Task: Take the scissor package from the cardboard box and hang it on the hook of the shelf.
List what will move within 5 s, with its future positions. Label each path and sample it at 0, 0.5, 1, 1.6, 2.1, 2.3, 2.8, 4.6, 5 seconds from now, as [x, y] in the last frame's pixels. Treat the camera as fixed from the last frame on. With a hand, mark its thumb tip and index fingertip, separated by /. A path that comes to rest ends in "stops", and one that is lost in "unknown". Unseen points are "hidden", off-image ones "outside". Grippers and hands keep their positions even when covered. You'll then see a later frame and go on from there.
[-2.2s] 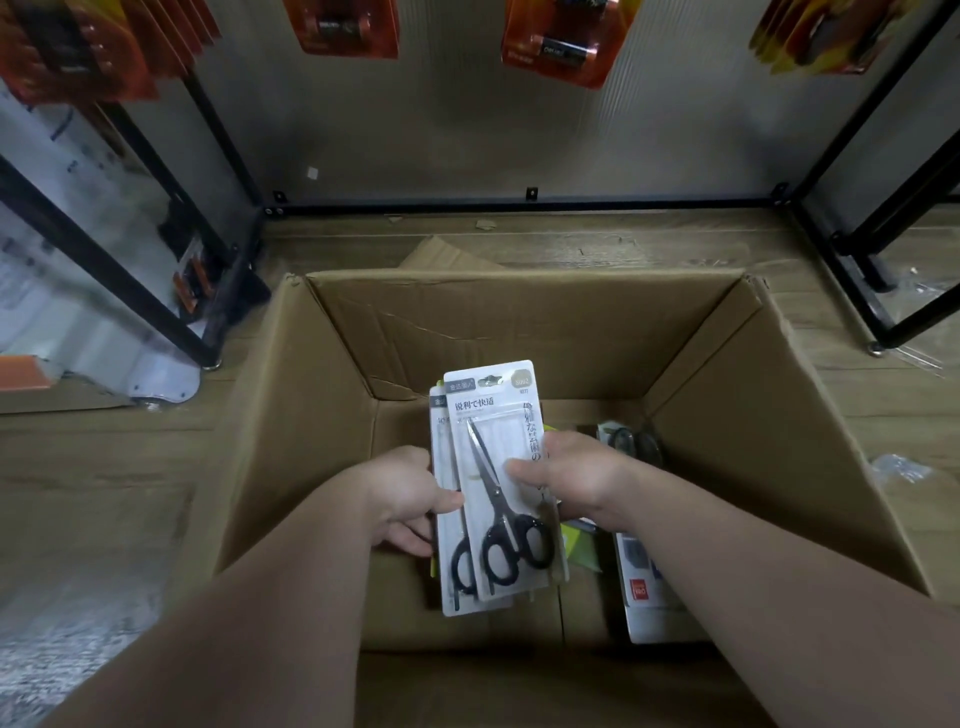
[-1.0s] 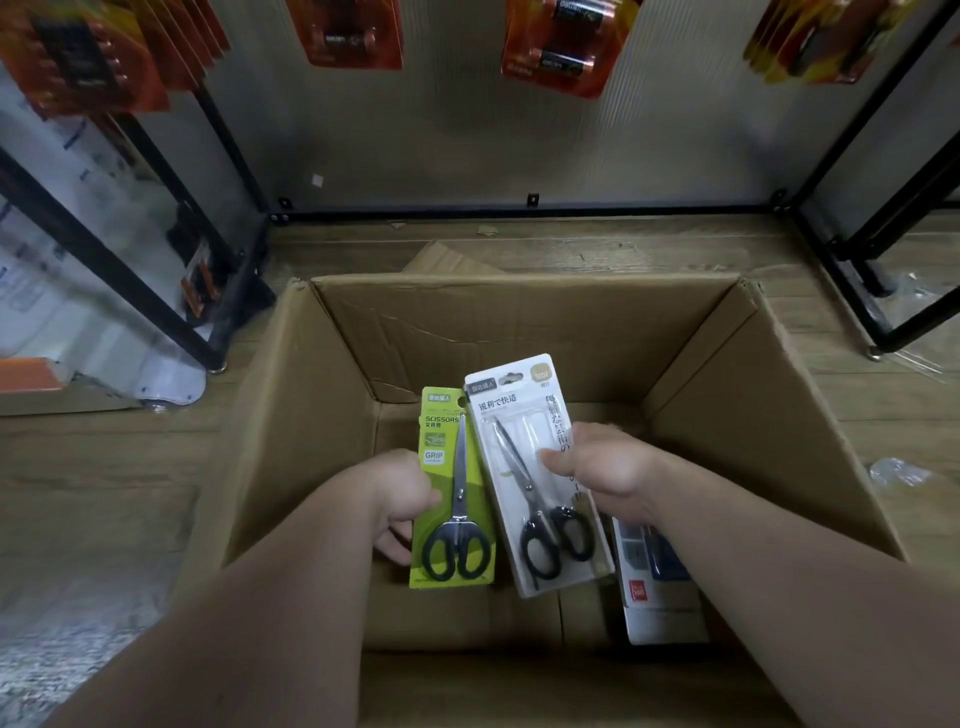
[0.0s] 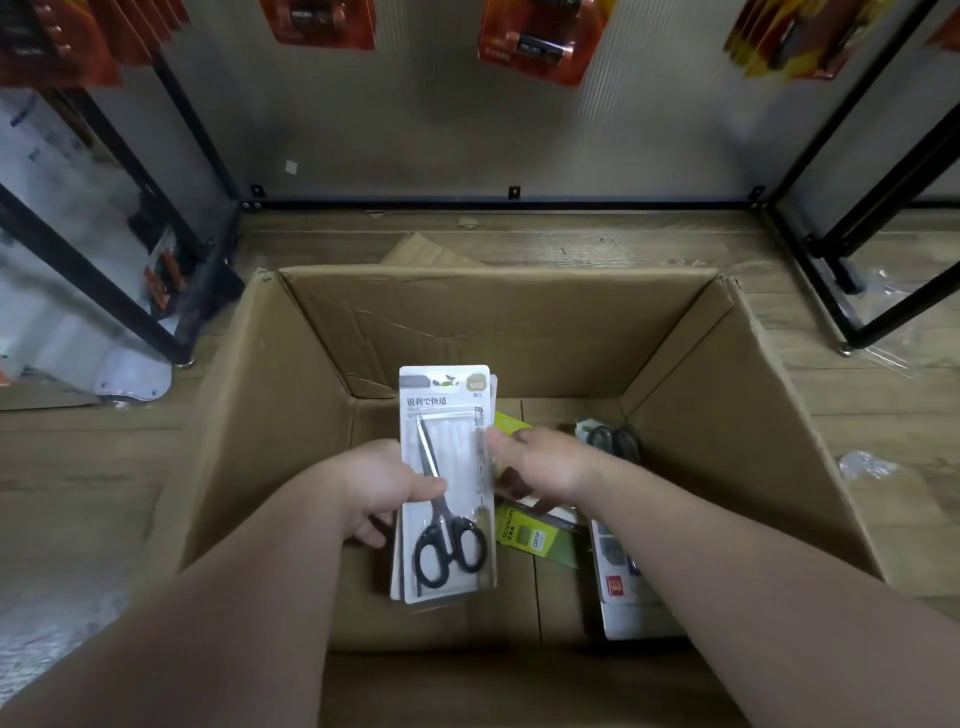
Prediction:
white scissors package: [447, 480] [442, 483] [429, 479] [417, 473] [416, 475] [417, 472] [417, 471] hidden hidden
blue-labelled white scissors package: [626, 543] [622, 534] [553, 545] [550, 566] [550, 566] [552, 567] [539, 511] [454, 474] hidden
white package with printed back: hidden hidden [531, 579] [475, 559] [475, 559] [475, 559] [475, 559] [475, 559] hidden
left hand: [443, 488]/[443, 478] [437, 492]/[437, 486] [423, 489]/[420, 478] [413, 481]/[408, 472] [414, 482]/[412, 470] [413, 482]/[413, 470] [414, 478]/[413, 467] [453, 478]/[460, 454] unknown
right hand: [478, 428]/[493, 462] [605, 519]/[587, 507] [540, 492]/[547, 489] [547, 503]/[532, 486] [559, 547]/[533, 506] [559, 521]/[536, 517] [563, 496]/[534, 471] [453, 418]/[469, 407] unknown

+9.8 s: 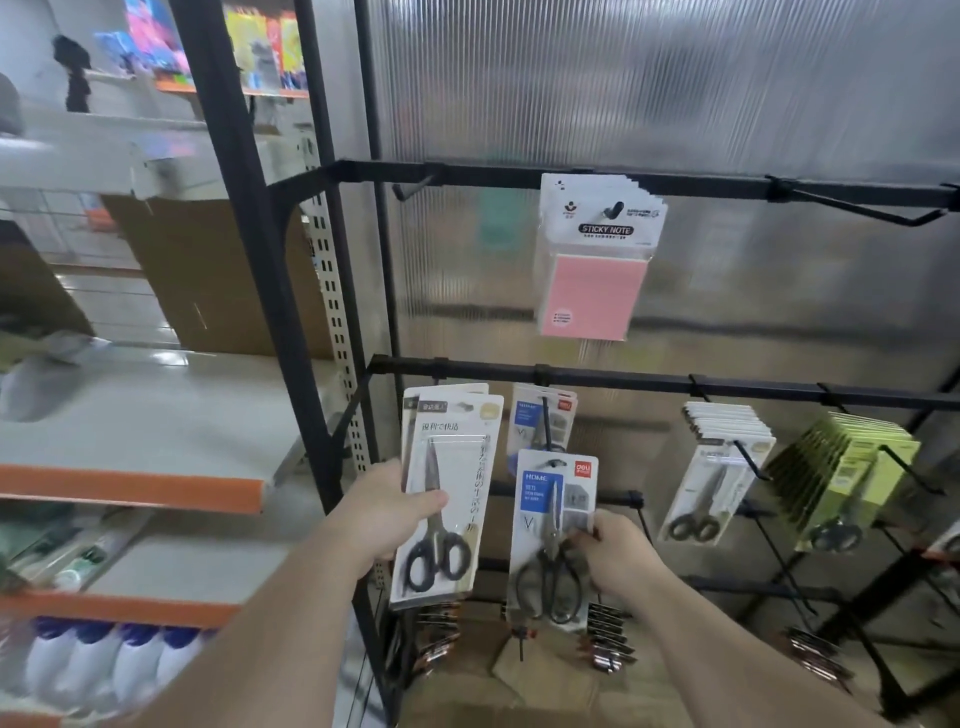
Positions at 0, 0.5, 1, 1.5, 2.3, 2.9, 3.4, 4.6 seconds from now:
white scissors package: [447, 495] [461, 485] [472, 477] [564, 491] [770, 560] [760, 562] stops
blue-labelled white scissors package: [552, 537] [541, 463] [542, 442] stops
left hand: [446, 493]/[443, 474] [459, 482]/[466, 464] [472, 476]/[471, 458] [572, 487]/[563, 468] [666, 509]/[668, 502] [674, 499]/[668, 487] [676, 499]/[665, 493] [674, 493]/[663, 481]
right hand: [571, 530]/[563, 542] [554, 459]/[549, 468] [558, 461]/[553, 474] [582, 489]/[600, 493] [793, 560]/[815, 580] [779, 565]/[788, 570] [772, 559]/[784, 568] [769, 550]/[789, 569]

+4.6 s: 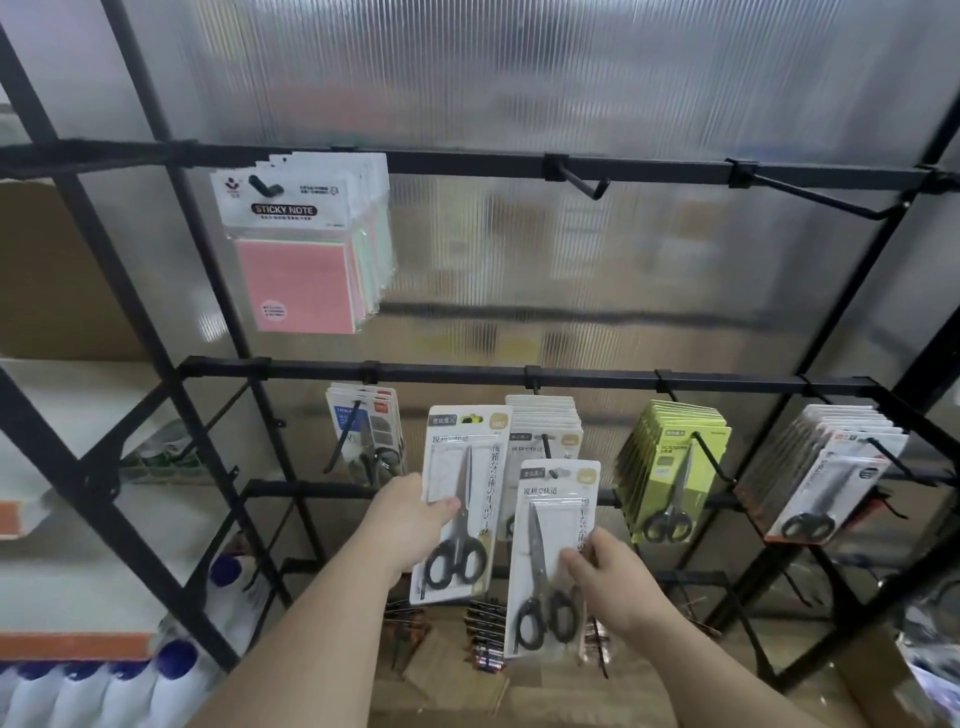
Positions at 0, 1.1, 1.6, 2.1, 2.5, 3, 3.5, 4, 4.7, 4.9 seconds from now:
white scissors package: [550, 558] [551, 560] [567, 572] [560, 587] [548, 581] [545, 545] [539, 496] [542, 460] stops
white scissors package: [459, 503] [463, 509] [470, 531] [453, 535] [453, 531] [453, 517] [453, 518] [468, 523] [557, 558] [554, 554]
green scissors package: hidden hidden hidden hidden hidden hidden hidden [417, 469] [434, 506] [440, 503]
left hand: [454, 495]/[456, 481] [456, 502]/[460, 489] [461, 522]/[459, 516] [444, 525]/[445, 513] [444, 522]/[447, 519] [445, 506]/[447, 496] [448, 510]/[449, 501] [459, 516]/[460, 495] [418, 501]/[428, 492] [426, 498]/[432, 488]
right hand: [564, 548]/[578, 567] [569, 544]/[591, 572] [572, 545]/[588, 571] [577, 543]/[586, 570] [573, 536]/[583, 567] [568, 503]/[576, 536] [556, 512]/[565, 525] [487, 510]/[488, 506] [574, 547]/[586, 570] [569, 543]/[578, 560]

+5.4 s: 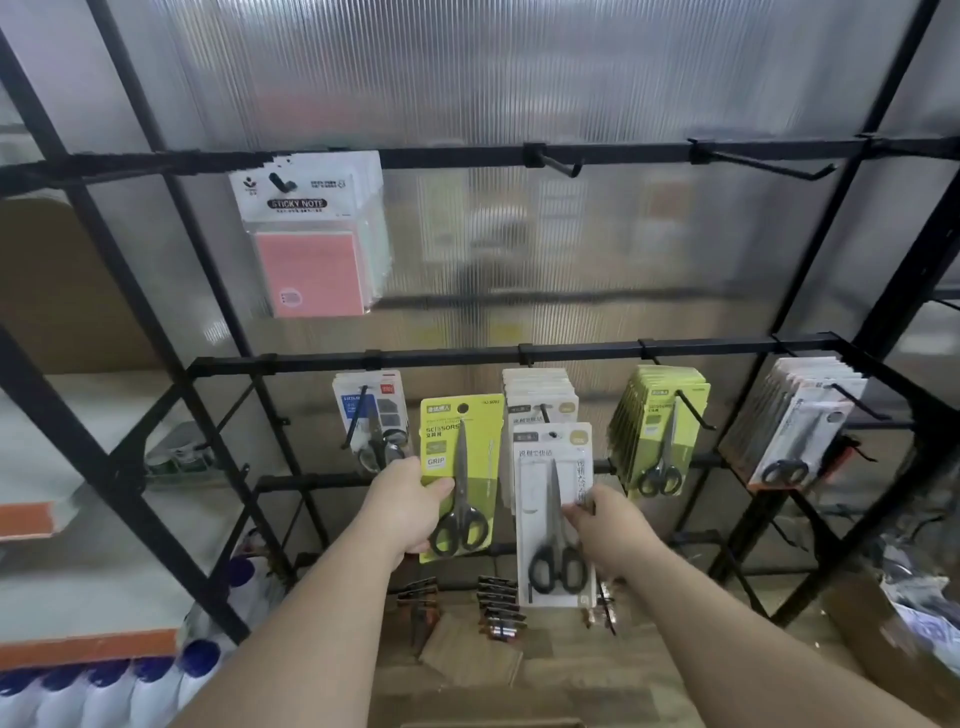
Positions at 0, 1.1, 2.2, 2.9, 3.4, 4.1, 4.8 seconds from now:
white scissors package: [554, 513] [535, 451] [533, 444] stops
green scissors package: [459, 474] [464, 491] [737, 518] [716, 498] [690, 465] [669, 441] [668, 442]
left hand: [445, 474]/[453, 469] [451, 490]/[458, 483] [655, 478]/[643, 475] [620, 475]/[611, 471] [616, 480]/[605, 461] [598, 494]/[589, 461] [547, 538]/[539, 495]
right hand: [564, 504]/[575, 520] [551, 482]/[557, 484] [747, 504]/[742, 506] [725, 484]/[721, 485] [701, 453]/[706, 468] [681, 431]/[681, 442] [614, 515]/[628, 506]

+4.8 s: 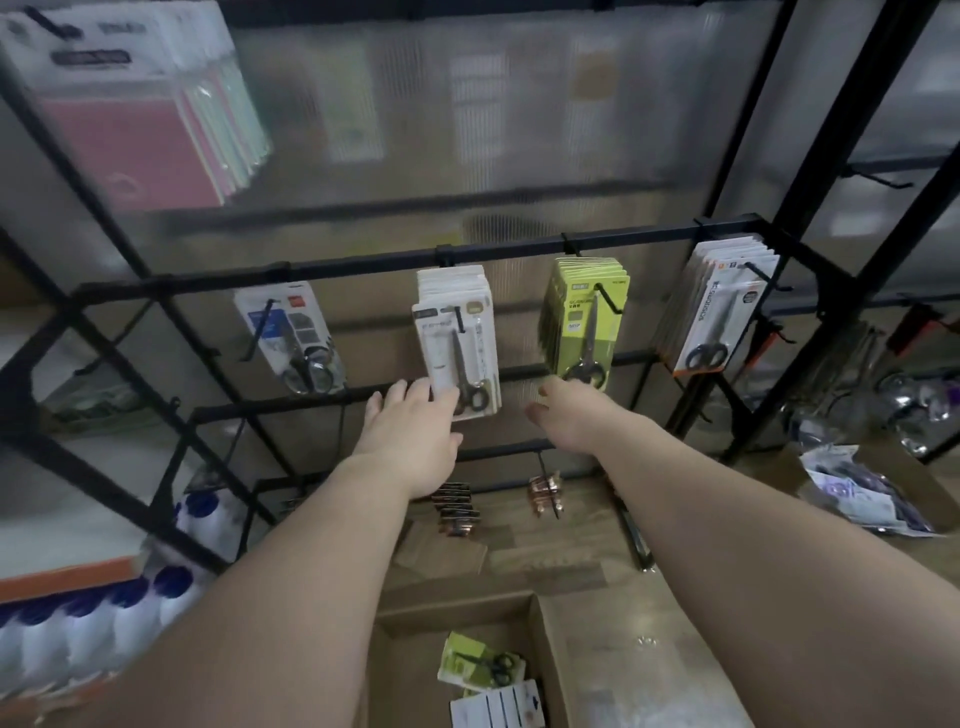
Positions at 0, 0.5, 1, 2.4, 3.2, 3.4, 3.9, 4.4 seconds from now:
green scissors package: [480, 663] [480, 663] [480, 663] [480, 663] [472, 669] [476, 670] [456, 665] [439, 665]
left hand: [456, 428]/[451, 391] [304, 496]/[305, 439] [365, 578]/[359, 528] [446, 670]/[442, 649] [438, 677]/[434, 661] [436, 677]/[432, 659] [447, 682]/[436, 660] [425, 676]/[435, 665]
right hand: [528, 405]/[546, 397] [385, 474]/[420, 439] [386, 562]/[410, 517] [476, 674]/[482, 651] [471, 675]/[478, 650] [483, 660]/[487, 661] [469, 667]/[463, 664] [479, 670]/[471, 661]

